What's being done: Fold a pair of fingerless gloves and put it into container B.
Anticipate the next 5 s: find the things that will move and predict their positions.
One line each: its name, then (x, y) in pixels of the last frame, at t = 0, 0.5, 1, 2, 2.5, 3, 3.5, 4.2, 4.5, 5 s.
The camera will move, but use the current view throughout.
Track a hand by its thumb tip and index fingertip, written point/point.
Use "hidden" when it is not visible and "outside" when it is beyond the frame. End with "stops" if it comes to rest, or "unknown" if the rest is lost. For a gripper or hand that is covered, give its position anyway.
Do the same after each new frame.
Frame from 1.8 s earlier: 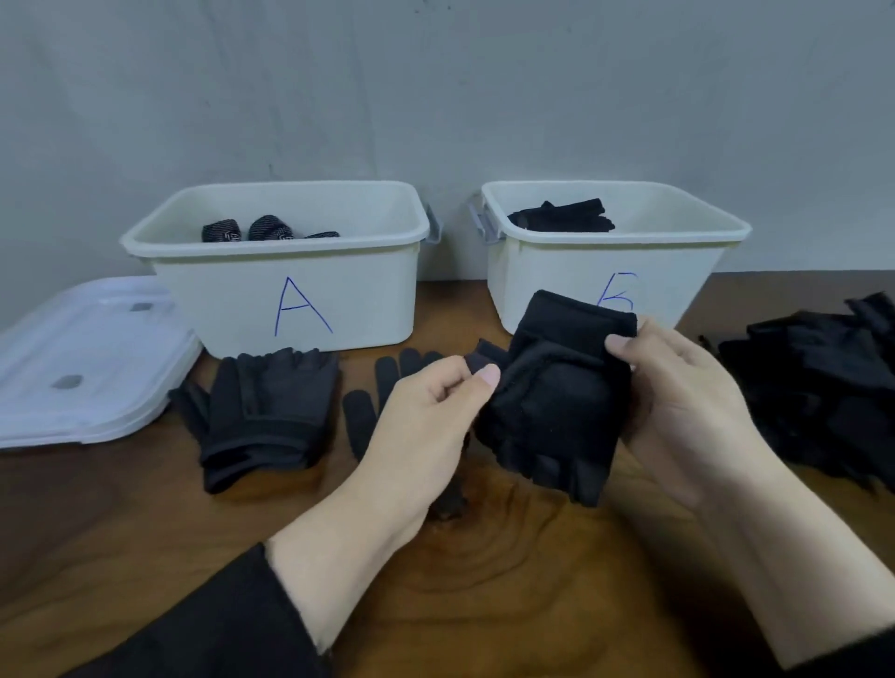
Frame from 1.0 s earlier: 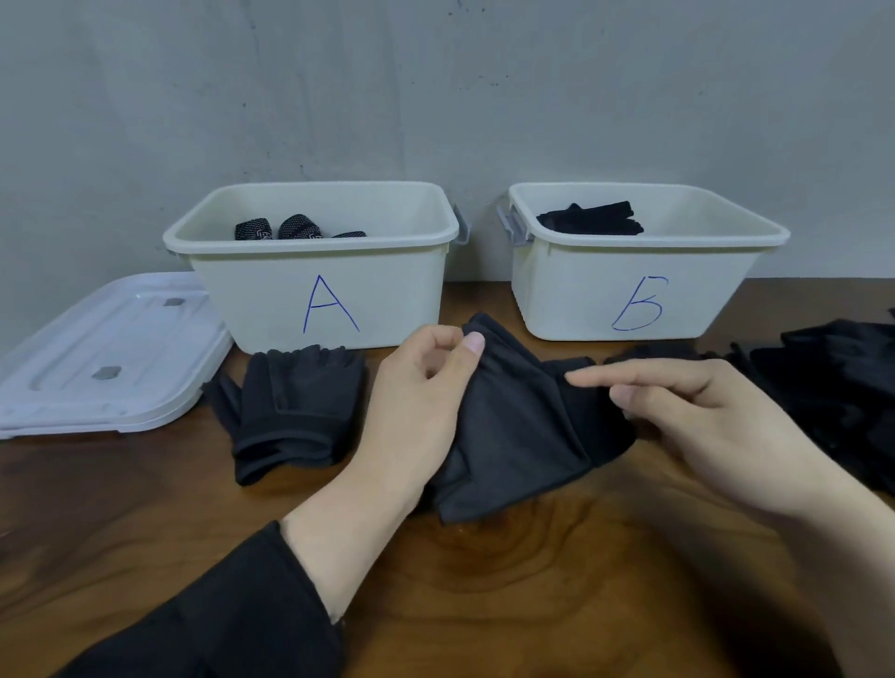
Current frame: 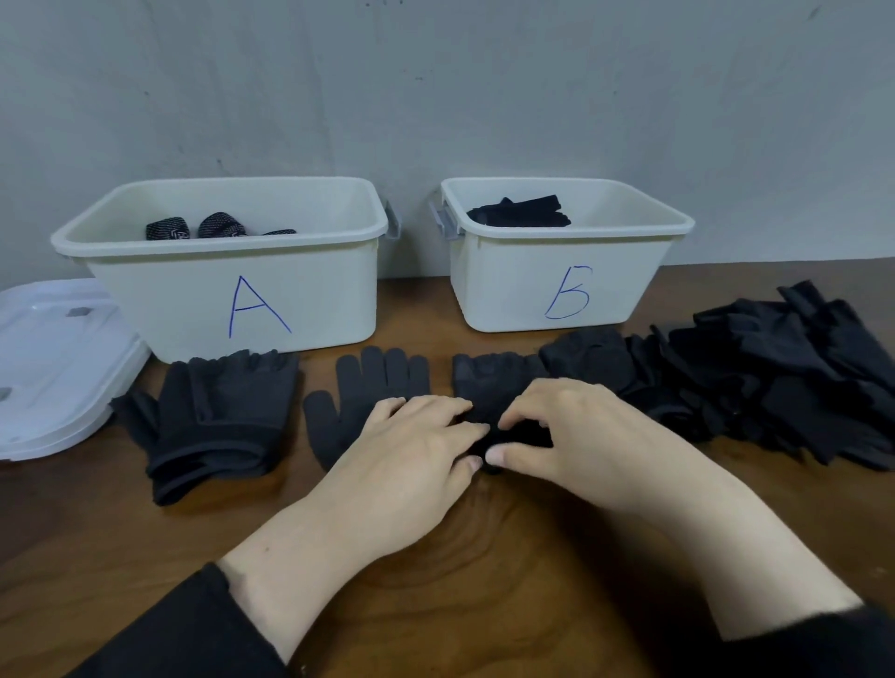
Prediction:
black fingerless glove: (501, 394) (483, 389) (508, 407) (508, 407) (508, 407) (508, 407) (508, 407) (509, 417) (500, 390) (490, 410)
black fingerless glove: (221, 411) (221, 411) (217, 387) (307, 313) (447, 342) (514, 386) (500, 382) (504, 397) (493, 368) (484, 386)
left hand: (481, 445)/(495, 411) (460, 435)/(488, 407) (256, 420)/(263, 404) (221, 278)/(256, 275) (404, 342)/(410, 319) (521, 418)/(503, 367) (524, 447)/(512, 397) (501, 393)/(494, 421) (487, 360)/(442, 274) (477, 392)/(481, 341)
right hand: (487, 444)/(492, 425) (492, 402)/(477, 393) (350, 463)/(333, 424) (407, 365)/(391, 363) (496, 325)/(482, 310) (568, 340)/(575, 312) (529, 370)/(554, 356) (526, 406)/(519, 347) (529, 378)/(503, 308) (520, 388)/(489, 312)

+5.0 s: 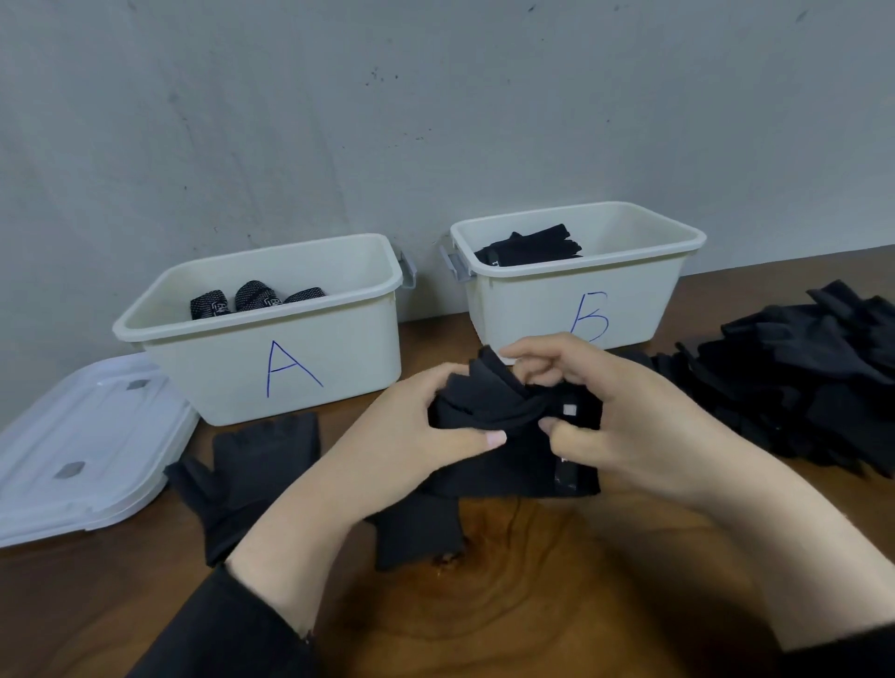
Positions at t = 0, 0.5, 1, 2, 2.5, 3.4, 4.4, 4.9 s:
black fingerless glove: (510, 454) (503, 430) (624, 153) (528, 249) stops
black fingerless glove: (506, 426) (496, 407) (616, 132) (528, 239) stops
black fingerless glove: (635, 395) (635, 395) (635, 395) (635, 395) (623, 396) (681, 355) (520, 408) (533, 408)
left hand: (500, 434)/(499, 382) (463, 380)/(452, 365) (453, 354)/(458, 342) (456, 369)/(458, 354) (563, 396)/(565, 378) (561, 458)/(562, 430) (434, 465)/(452, 444) (323, 502)/(300, 457)
right hand: (541, 426)/(501, 357) (556, 375)/(540, 356) (663, 67)/(664, 67) (537, 173)/(547, 182) (625, 444)/(625, 401) (789, 290)/(757, 315) (485, 467)/(481, 427) (392, 528)/(377, 470)

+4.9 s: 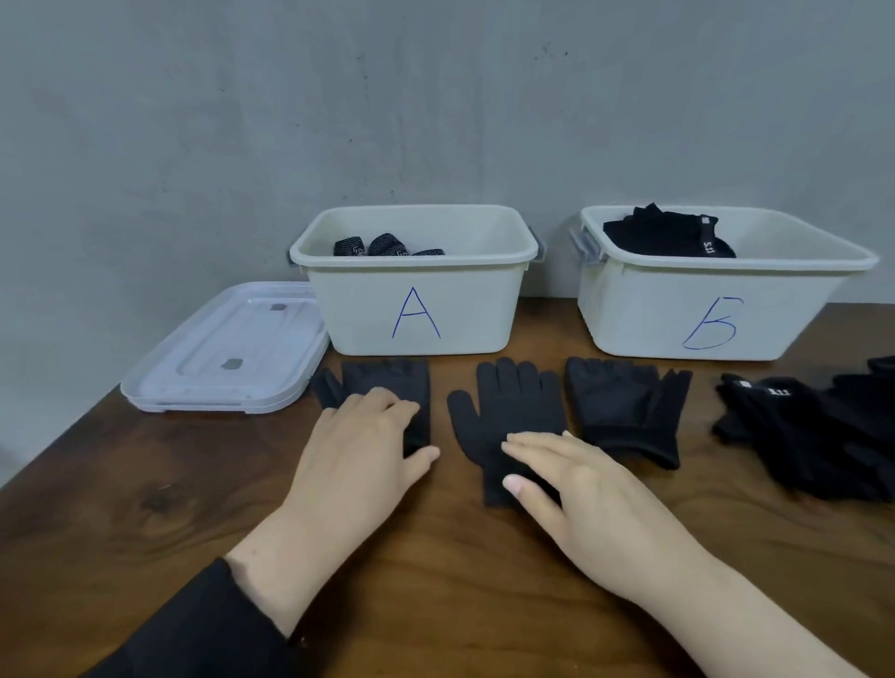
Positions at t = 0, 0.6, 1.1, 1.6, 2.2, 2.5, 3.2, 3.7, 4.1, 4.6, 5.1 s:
black fingerless glove: (380, 391) (417, 362) (584, 324) (629, 358) (623, 397) (618, 393) (623, 403) (605, 382) (657, 350) (789, 147) (665, 233)
black fingerless glove: (626, 407) (626, 407) (626, 407) (626, 407) (626, 407) (616, 412) (620, 425) (605, 406) (660, 376) (803, 174) (669, 246)
left hand: (442, 436)/(421, 395) (404, 342)/(424, 362) (547, 302)/(575, 297) (620, 361)/(590, 322) (637, 436)/(634, 408) (642, 445)/(635, 416) (630, 406)/(636, 332) (602, 340)/(609, 322) (624, 318)/(616, 284) (585, 332)/(586, 314) (575, 324)/(576, 307)
right hand: (509, 470)/(495, 419) (519, 461)/(505, 419) (655, 364)/(610, 357) (683, 351)/(688, 320) (660, 389)/(682, 388) (644, 406)/(652, 366) (663, 407)/(648, 363) (678, 369)/(671, 335) (749, 311)/(729, 303) (861, 81)/(858, 81) (696, 217)/(725, 187)

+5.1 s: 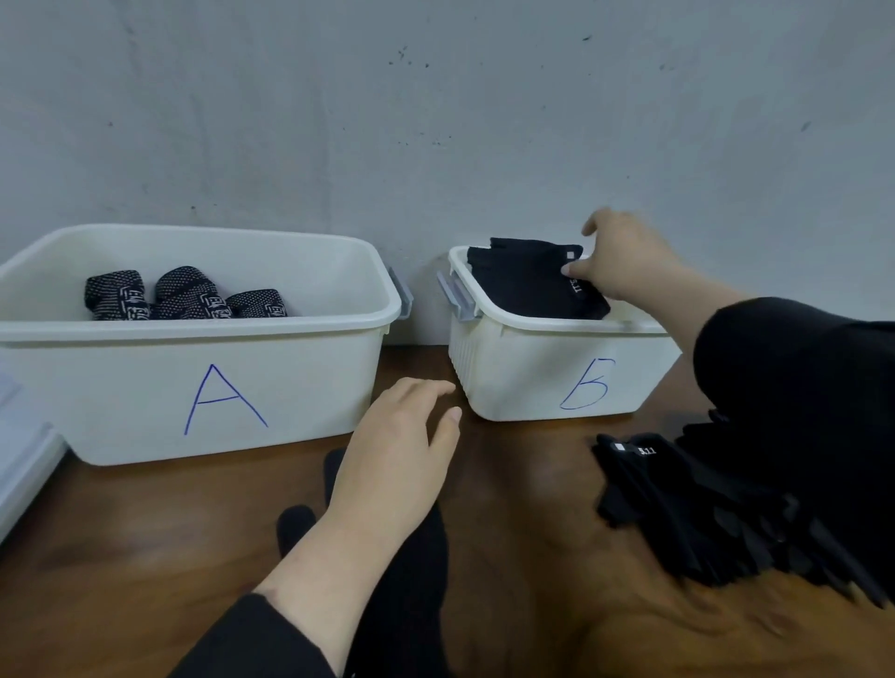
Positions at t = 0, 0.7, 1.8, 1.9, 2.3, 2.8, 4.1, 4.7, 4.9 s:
black fingerless glove: (534, 280) (528, 295) (545, 297) stops
black fingerless glove: (664, 503) (664, 503) (664, 503) (657, 495) (655, 492) (664, 513) (583, 529) (534, 540) (518, 537)
black full-finger knit glove: (394, 580) (394, 580) (394, 580) (394, 580) (394, 580) (394, 580) (394, 580) (378, 554) (363, 546)
left hand: (452, 400)/(451, 375) (456, 405)/(453, 376) (574, 483)/(567, 447) (604, 535)/(590, 491) (603, 574)/(589, 518) (591, 556)/(579, 503) (574, 577)/(559, 554) (325, 517)/(329, 472) (288, 518)/(303, 480)
right hand: (565, 267)/(588, 238) (516, 290)/(504, 287) (617, 465)/(616, 445) (619, 490)/(622, 462) (658, 504)/(647, 512) (661, 485)/(664, 501) (581, 574)/(569, 534) (549, 594)/(535, 525) (524, 576)/(528, 529)

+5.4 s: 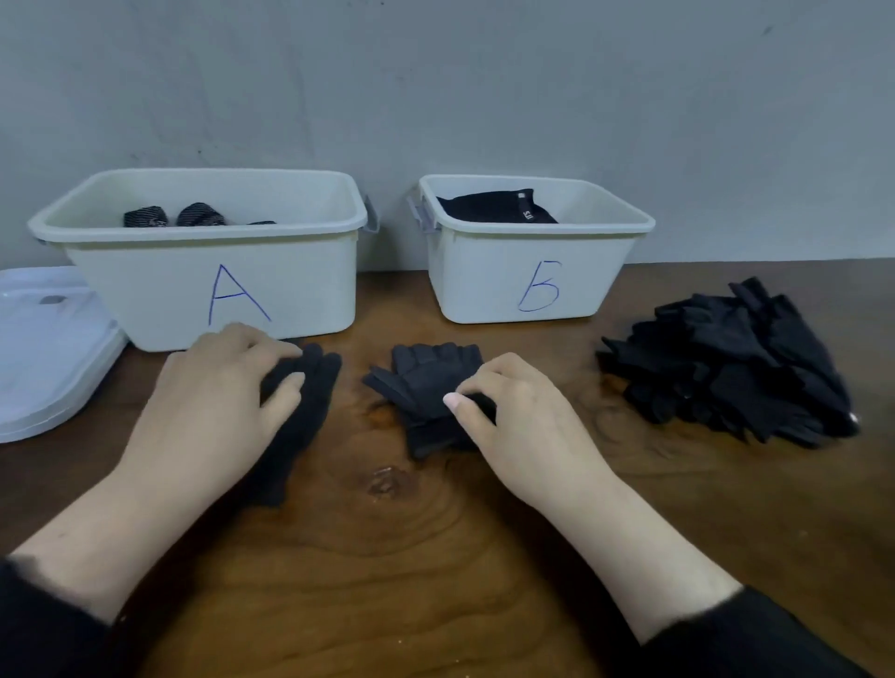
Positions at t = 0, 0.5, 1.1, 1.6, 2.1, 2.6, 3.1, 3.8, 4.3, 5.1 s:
black fingerless glove: (431, 394) (452, 391) (469, 381) (469, 381) (469, 381) (469, 381) (455, 412) (446, 411) (446, 404) (460, 405)
black fingerless glove: (804, 370) (804, 370) (804, 370) (795, 364) (807, 260) (484, 371) (499, 373) (455, 368) (463, 376) (463, 385)
black full-finger knit glove: (287, 417) (265, 418) stops
left hand: (293, 378)/(290, 362) (423, 444)/(444, 423) (525, 403)/(511, 396) (527, 417)/(517, 400) (496, 373)/(492, 369) (434, 420)/(443, 426) (429, 434)/(432, 414) (444, 432)/(441, 408) (440, 428)/(408, 412) (447, 443)/(456, 392)
right hand: (451, 394)/(460, 399) (520, 362)/(514, 383) (770, 339)/(771, 305) (814, 356)/(802, 355) (853, 210)/(853, 238) (507, 336)/(515, 367) (548, 427)/(531, 393) (469, 368)/(465, 352) (449, 407)/(450, 386) (480, 455)/(461, 418)

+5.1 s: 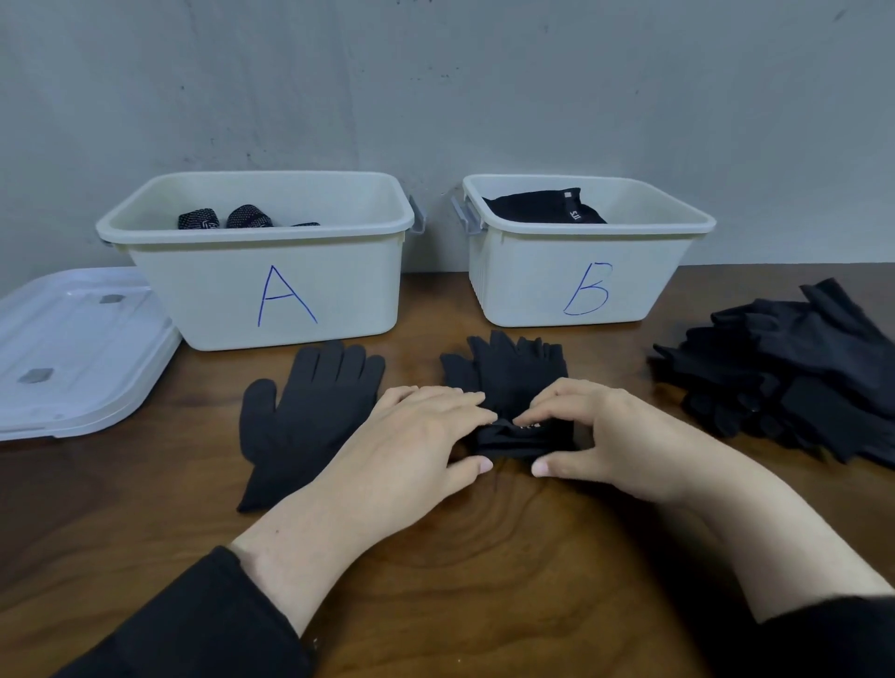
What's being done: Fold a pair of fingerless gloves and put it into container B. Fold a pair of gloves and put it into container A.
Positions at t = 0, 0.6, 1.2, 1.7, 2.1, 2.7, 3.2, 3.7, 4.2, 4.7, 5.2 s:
black fingerless glove: (506, 412) (521, 383) (514, 365) (551, 367) (693, 123) (551, 215) (535, 221) (532, 209) stops
black fingerless glove: (510, 391) (524, 369) (508, 348) (548, 352) (686, 109) (549, 205) (532, 213) (532, 200) stops
black fingerless glove: (818, 340) (818, 340) (818, 340) (818, 340) (818, 340) (818, 340) (818, 340) (818, 340) (818, 340) (826, 344) (749, 337)
left hand: (495, 452)/(503, 399) (461, 378)/(452, 416) (484, 353)/(499, 323) (492, 345)/(495, 312) (460, 294)/(458, 269) (452, 290)/(455, 266) (460, 297)/(463, 275) (471, 300)/(474, 279) (630, 384)/(638, 363) (658, 410)/(658, 386) (667, 375)/(667, 375)
right hand: (529, 466)/(508, 426) (524, 405)/(515, 389) (572, 319)/(583, 303) (591, 332)/(572, 323) (709, 58)/(692, 54) (570, 192)/(594, 181) (508, 208)/(503, 216) (555, 156)/(547, 134) (712, 370)/(699, 347) (848, 377)/(835, 360) (802, 330)/(790, 308)

